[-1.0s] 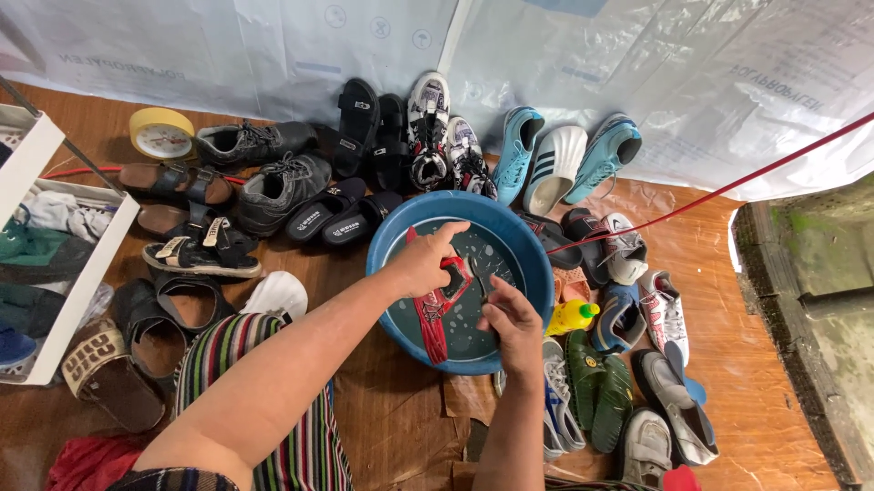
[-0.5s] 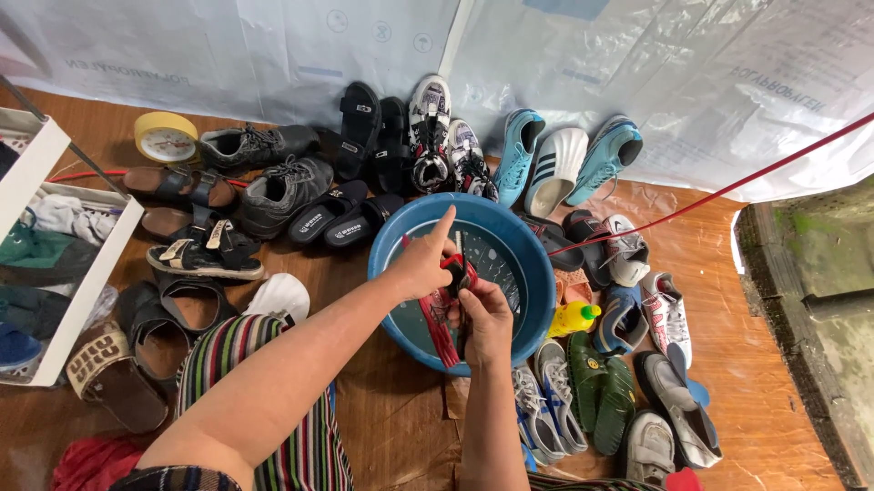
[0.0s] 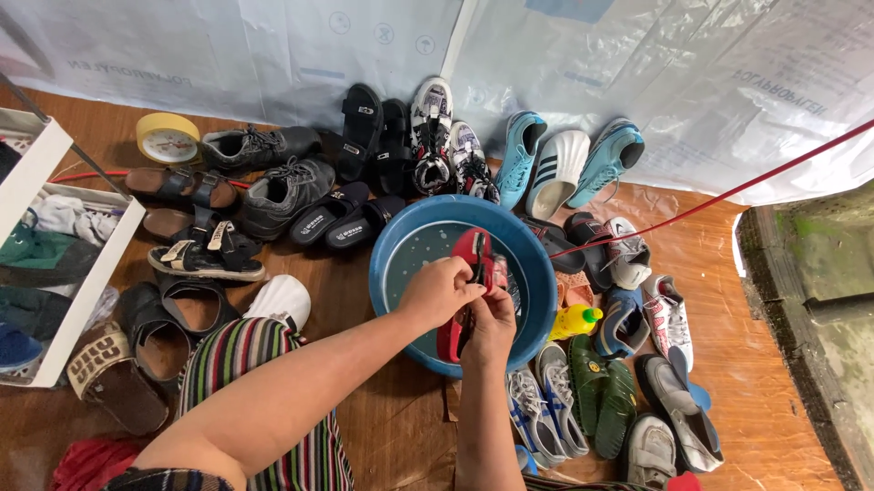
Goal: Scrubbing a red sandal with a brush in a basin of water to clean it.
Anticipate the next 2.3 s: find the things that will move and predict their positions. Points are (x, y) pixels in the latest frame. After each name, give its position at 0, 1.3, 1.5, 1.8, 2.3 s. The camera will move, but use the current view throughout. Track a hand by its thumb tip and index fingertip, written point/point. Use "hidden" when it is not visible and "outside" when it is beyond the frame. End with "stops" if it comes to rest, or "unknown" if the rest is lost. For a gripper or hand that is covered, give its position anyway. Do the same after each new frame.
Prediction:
red sandal: (468, 289) (486, 308) stops
small dark brush: (479, 265) (470, 277) (478, 277) (469, 284) (466, 281)
left hand: (477, 290)/(465, 280) (452, 281)/(455, 283) (464, 282)/(466, 285) (456, 287)/(450, 296) (453, 285)/(448, 296)
right hand: (476, 289)/(487, 292) (526, 294)/(524, 292) stops

